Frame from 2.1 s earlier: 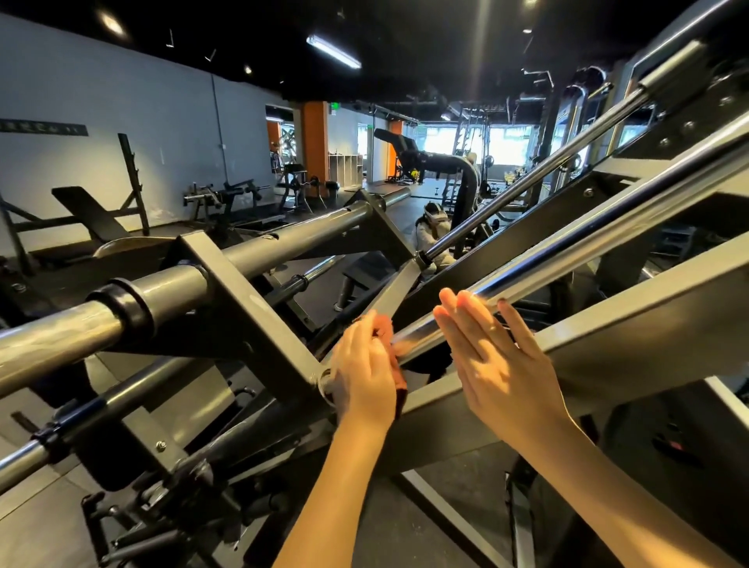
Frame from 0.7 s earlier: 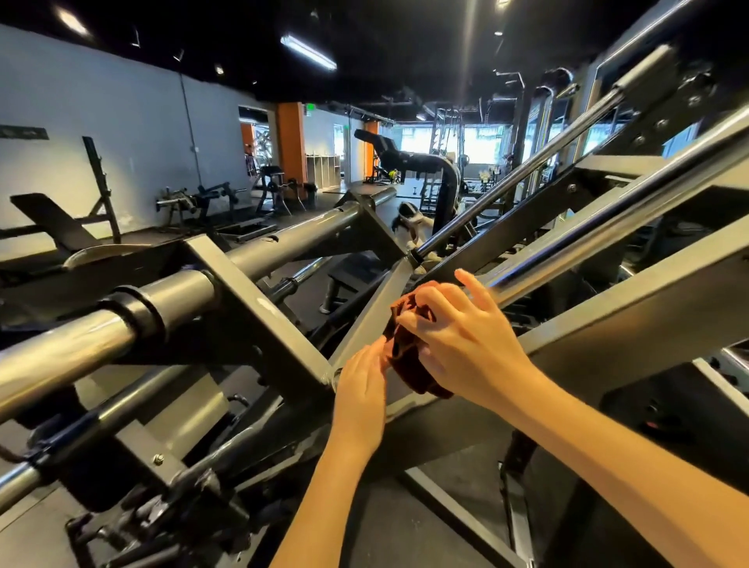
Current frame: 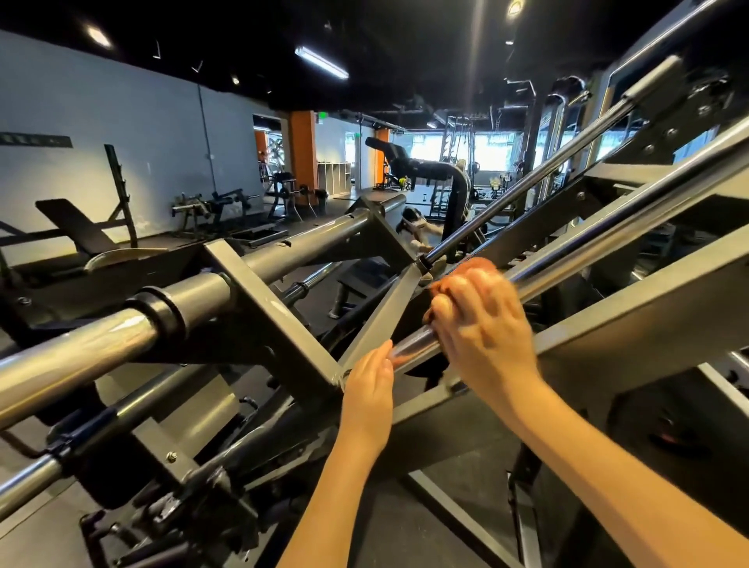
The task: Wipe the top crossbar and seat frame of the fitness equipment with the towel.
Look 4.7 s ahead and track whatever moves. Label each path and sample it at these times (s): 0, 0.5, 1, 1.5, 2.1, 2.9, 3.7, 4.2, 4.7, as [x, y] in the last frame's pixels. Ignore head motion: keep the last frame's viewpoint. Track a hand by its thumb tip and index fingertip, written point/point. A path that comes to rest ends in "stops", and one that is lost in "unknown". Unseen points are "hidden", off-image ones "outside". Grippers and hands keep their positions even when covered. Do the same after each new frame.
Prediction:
reddish-brown towel: [461, 287] [449, 302] [440, 315] [470, 309] [548, 241] [650, 171] [685, 153] [712, 132] [662, 181]
left hand: [385, 359]/[389, 337] [387, 357]/[390, 338] [391, 363]/[390, 336] [393, 358]/[398, 338] [492, 299]/[493, 273] [491, 305]/[483, 271] [490, 306]/[482, 270] [594, 266]/[570, 210] [589, 268]/[572, 211]
right hand: [445, 311]/[443, 293] [448, 338]/[438, 319] [434, 323]/[435, 313] [474, 283]/[473, 271] [533, 254]/[538, 237] [608, 205]/[624, 187] [670, 162]/[679, 126] [658, 176]/[678, 155] [648, 212]/[655, 172]

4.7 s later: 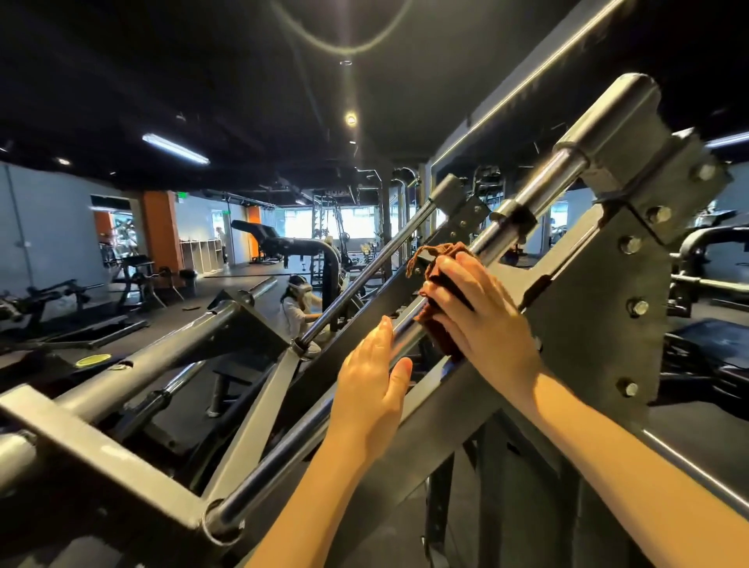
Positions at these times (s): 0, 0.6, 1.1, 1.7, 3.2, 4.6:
reddish-brown towel: [438, 287] [480, 251] [451, 277] [427, 306] [389, 330] [297, 418]
left hand: [406, 358]/[389, 312] [408, 359]/[390, 316] [405, 358]/[389, 316] [406, 360]/[389, 317] [315, 425]/[311, 397] [229, 472]/[223, 436]
right hand: [436, 309]/[432, 281] [475, 254]/[475, 224] [441, 301]/[442, 269] [431, 300]/[427, 282] [392, 324]/[390, 295] [301, 433]/[295, 406]

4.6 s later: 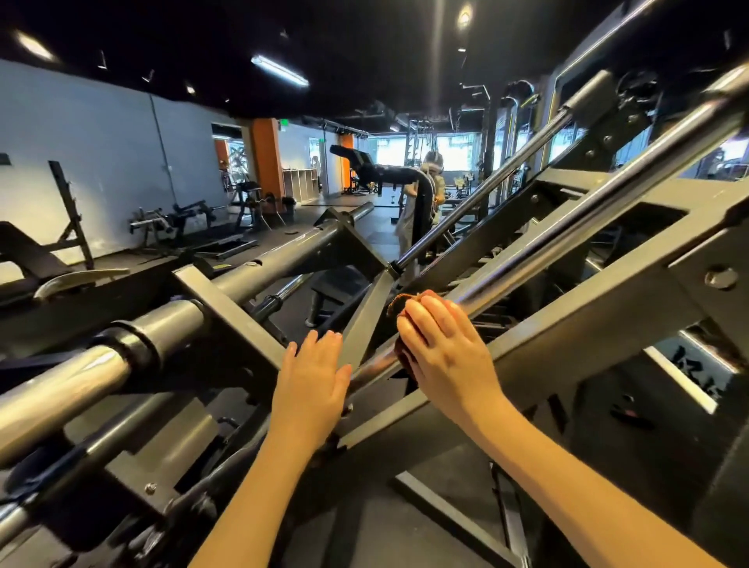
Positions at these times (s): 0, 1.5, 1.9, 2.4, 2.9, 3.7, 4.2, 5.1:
reddish-brown towel: [407, 326] [333, 382] [267, 376] [242, 330] [238, 329] [230, 319] [221, 335] [260, 349]
left hand: [344, 361]/[338, 332] [280, 373]/[283, 331] [210, 341]/[191, 289] [211, 349]/[190, 296] [191, 338]/[196, 293] [196, 355]/[188, 299] [189, 365]/[179, 309] [182, 374]/[172, 319]
right hand: [410, 340]/[406, 314] [341, 412]/[331, 385] [270, 356]/[278, 321] [243, 346]/[244, 307] [237, 335]/[240, 308] [227, 328]/[231, 296] [219, 318]/[221, 292] [252, 363]/[254, 330]

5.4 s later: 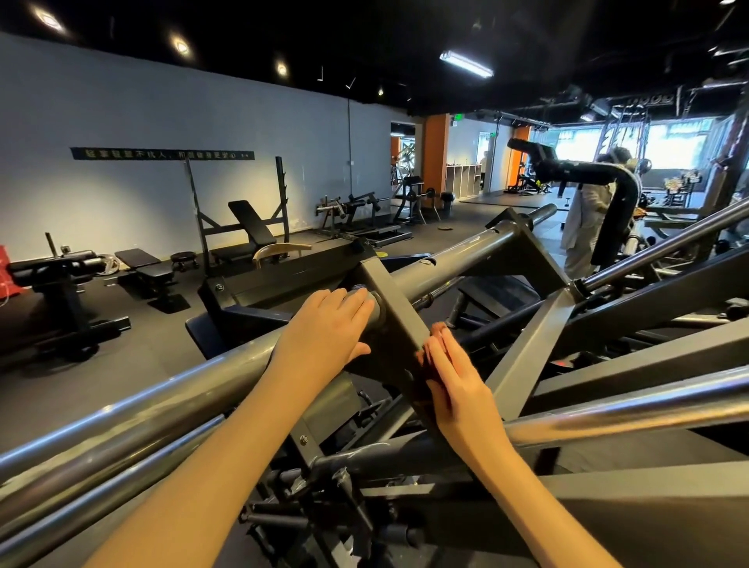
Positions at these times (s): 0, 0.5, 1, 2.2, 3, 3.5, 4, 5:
reddish-brown towel: [428, 355] [433, 366] [437, 369] [451, 397] [409, 445] [395, 465] [405, 451] [412, 426]
left hand: [353, 364]/[353, 307] [365, 354]/[363, 300] [362, 350]/[362, 296] [402, 384]/[405, 364] [413, 424]/[408, 370] [377, 416]/[390, 418] [343, 391]/[332, 407] [422, 462]/[410, 441]
right hand: [426, 379]/[428, 342] [426, 384]/[436, 348] [434, 400]/[439, 354] [455, 399]/[451, 356] [419, 393]/[426, 411] [403, 428]/[398, 415] [432, 403]/[430, 410] [418, 429]/[412, 428]

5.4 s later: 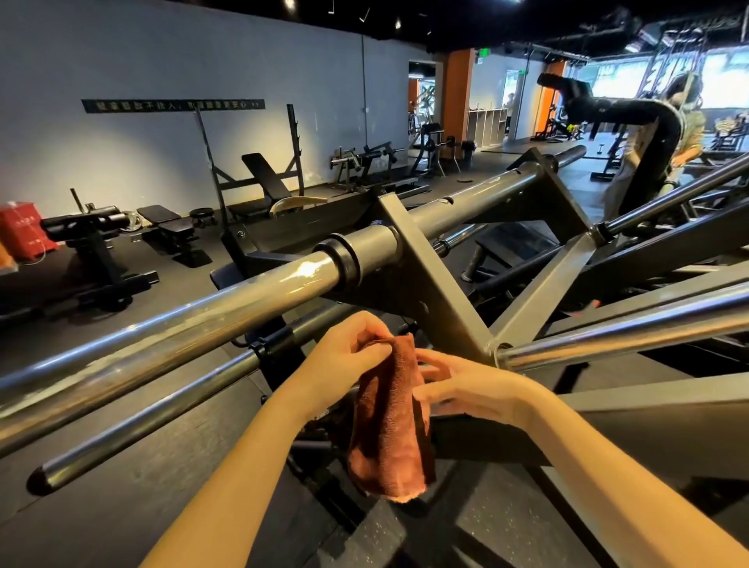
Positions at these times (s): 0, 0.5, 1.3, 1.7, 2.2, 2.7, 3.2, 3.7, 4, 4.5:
reddish-brown towel: [391, 419] [418, 391] [399, 354] [414, 306] [425, 313] [425, 299] [419, 277] [419, 302] [416, 275] [421, 295]
left hand: [389, 346]/[396, 343] [374, 353]/[380, 357] [383, 318]/[395, 314] [439, 329]/[428, 301] [441, 326]/[434, 309] [434, 311]/[420, 285] [437, 297]/[416, 271] [424, 313]/[416, 286] [421, 292]/[400, 263] [428, 305]/[406, 277]
right hand: [404, 394]/[392, 362] [414, 350]/[414, 339] [454, 293]/[451, 277] [464, 310]/[447, 281] [461, 312]/[445, 291] stops

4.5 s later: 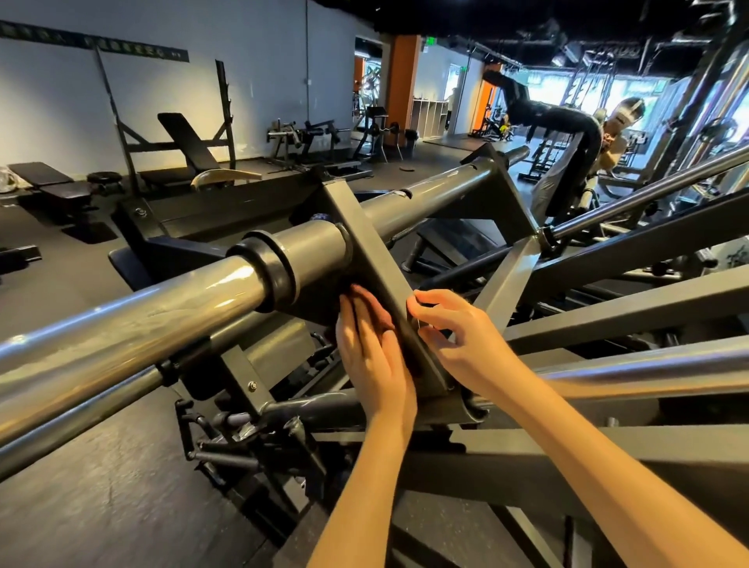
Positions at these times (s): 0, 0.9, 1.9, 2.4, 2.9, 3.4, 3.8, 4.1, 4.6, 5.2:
reddish-brown towel: [372, 310] [368, 295] [254, 239] [182, 252] [163, 254] [152, 256] outside [26, 321] outside outside
left hand: [380, 321]/[354, 288] [377, 312]/[353, 275] [274, 275]/[267, 233] [226, 300]/[200, 248] [206, 315]/[192, 250] [202, 299]/[183, 256] [18, 380]/outside [60, 366]/[42, 319] outside outside
right hand: [414, 334]/[398, 305] [418, 335]/[402, 307] [372, 299]/[361, 260] [282, 290]/[264, 230] [280, 293]/[263, 234] [276, 294]/[264, 237] [278, 295]/[264, 236] [280, 296]/[268, 234] [153, 319]/[133, 278] [154, 319]/[132, 278]

